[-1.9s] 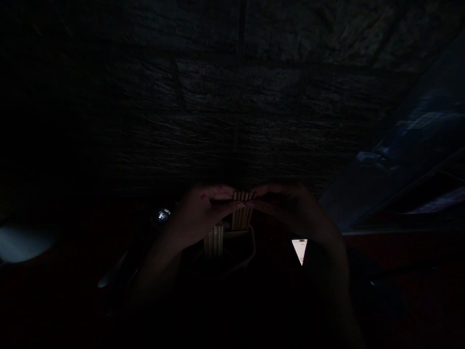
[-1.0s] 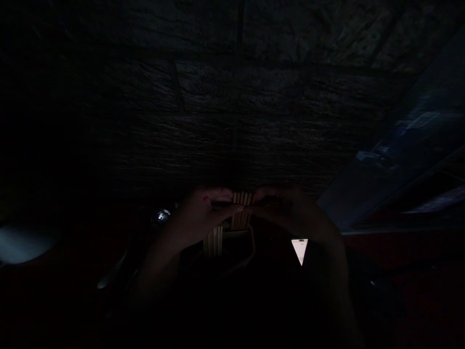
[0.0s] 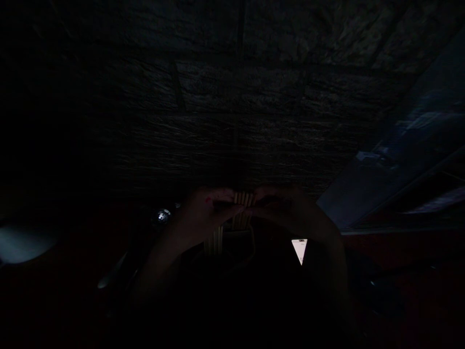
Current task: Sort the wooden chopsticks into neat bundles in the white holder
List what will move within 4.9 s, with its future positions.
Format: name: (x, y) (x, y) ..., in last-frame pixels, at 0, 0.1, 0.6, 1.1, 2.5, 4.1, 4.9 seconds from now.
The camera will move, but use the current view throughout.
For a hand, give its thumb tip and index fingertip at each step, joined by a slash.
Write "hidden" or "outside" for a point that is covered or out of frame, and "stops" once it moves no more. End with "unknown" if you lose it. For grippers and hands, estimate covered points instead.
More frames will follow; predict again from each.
bundle of brown wooden chopsticks: (242, 211) (242, 211) (242, 212) (242, 212) (242, 212) (235, 212) (236, 218)
single wooden chopstick: hidden hidden hidden hidden hidden outside (228, 171)
left hand: (243, 206)/(248, 202) (243, 206)/(248, 203) (243, 209)/(244, 198) (239, 202)/(237, 184) (244, 203)/(243, 179) (231, 215)/(232, 178) (223, 201)/(230, 196)
right hand: (249, 212)/(246, 207) (249, 214)/(246, 208) (251, 215)/(247, 208) (254, 208)/(250, 196) (256, 206)/(249, 192) unknown

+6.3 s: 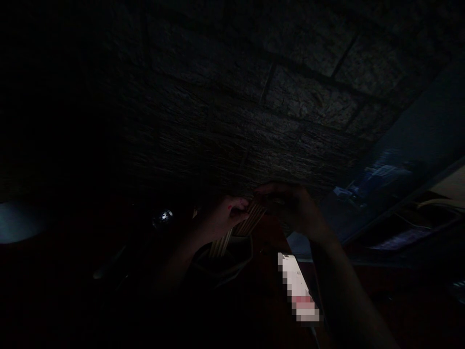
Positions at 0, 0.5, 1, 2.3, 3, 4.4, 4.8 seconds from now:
left hand: (249, 214)/(253, 211) (249, 215)/(251, 214) (249, 214)/(250, 214) (249, 217)/(252, 216) (253, 215)/(254, 213) (153, 221)/(156, 222) (226, 195)/(225, 185)
right hand: (262, 204)/(255, 194) (264, 211)/(256, 198) (259, 216)/(253, 208) (256, 222)/(246, 212) (259, 224)/(250, 214) (277, 275)/(282, 296) (388, 194)/(370, 208)

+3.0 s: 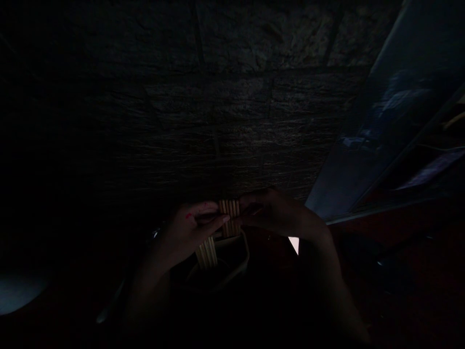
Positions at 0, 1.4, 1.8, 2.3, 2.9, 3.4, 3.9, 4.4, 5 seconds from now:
left hand: (230, 215)/(233, 211) (111, 262)/(122, 259) (150, 219)/(156, 202) (208, 206)/(202, 180) (220, 208)/(222, 190) (229, 211)/(232, 198) (228, 212)/(229, 201) stops
right hand: (238, 224)/(223, 216) (273, 280)/(290, 298) (399, 134)/(373, 164) (261, 174)/(254, 167) (232, 221)/(227, 210) (235, 219)/(228, 215) (234, 222)/(222, 215) (239, 224)/(233, 228) (240, 213)/(236, 209)

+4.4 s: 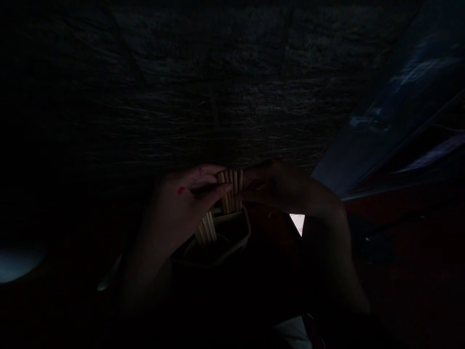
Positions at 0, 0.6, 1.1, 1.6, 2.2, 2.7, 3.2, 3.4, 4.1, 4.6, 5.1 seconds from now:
bundle of brown wooden chopsticks: (231, 192) (230, 191) (219, 193) (226, 191) (230, 190) (230, 190) (231, 190) stops
left hand: (231, 186)/(230, 173) (230, 187)/(229, 173) (223, 189)/(221, 170) (227, 188)/(225, 172) (226, 188)/(225, 183) (229, 188)/(227, 183) (229, 188)/(229, 183) (231, 188)/(231, 183) (226, 188)/(230, 181) (224, 182)/(226, 174) (231, 181)/(230, 171)
right hand: (242, 198)/(234, 202) (242, 186)/(238, 182) (242, 198)/(238, 204) (240, 198)/(238, 206) (241, 198)/(239, 204) (236, 199)/(237, 203) (238, 197)/(246, 205) (238, 199)/(244, 206) (237, 197)/(229, 198) (238, 190)/(233, 189) (239, 191)/(227, 187)

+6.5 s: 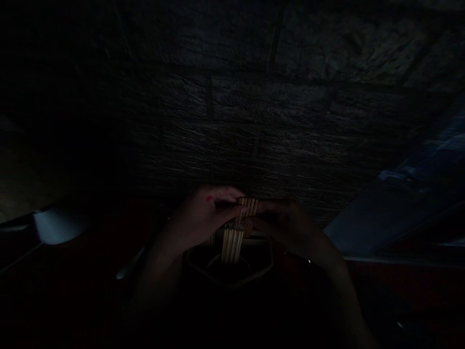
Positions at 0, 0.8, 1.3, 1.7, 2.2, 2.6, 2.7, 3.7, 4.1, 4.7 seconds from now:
bundle of brown wooden chopsticks: (246, 215) (265, 218) (263, 218) (264, 218) (264, 218) (265, 218) stops
single wooden chopstick: hidden hidden hidden hidden hidden hidden hidden (253, 217) (244, 208) (274, 182)
left hand: (245, 207)/(250, 204) (266, 209)/(267, 208) (263, 212)/(264, 212) (265, 213)/(267, 214) (266, 214)/(265, 215) (266, 214)/(266, 215) (267, 215)/(266, 214) (260, 214)/(261, 208) (256, 197)/(254, 194) (365, 98)/(327, 115)
right hand: (249, 222)/(239, 217) (268, 224)/(258, 212) (265, 223)/(259, 218) (268, 228)/(258, 222) (269, 228)/(260, 222) (269, 223)/(260, 218) (270, 225)/(261, 219) (271, 225)/(261, 218) (286, 208)/(281, 195) (283, 170)/(276, 167)

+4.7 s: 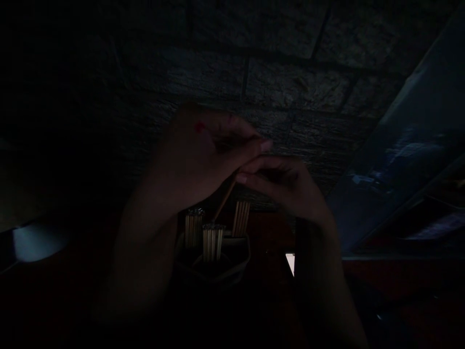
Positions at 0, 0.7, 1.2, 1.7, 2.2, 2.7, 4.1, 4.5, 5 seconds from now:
single wooden chopstick: (232, 186) (360, 186) (290, 197) (288, 194) (251, 211) hidden hidden hidden hidden
left hand: (269, 141)/(261, 145) (249, 213)/(248, 197) unknown
right hand: (239, 179)/(236, 177) (373, 184)/(360, 187) (300, 189)/(302, 168) (295, 194)/(295, 184) (256, 213)/(249, 207) (248, 223)/(240, 219) (246, 227)/(239, 226) (245, 226)/(238, 225) (247, 223)/(240, 219)

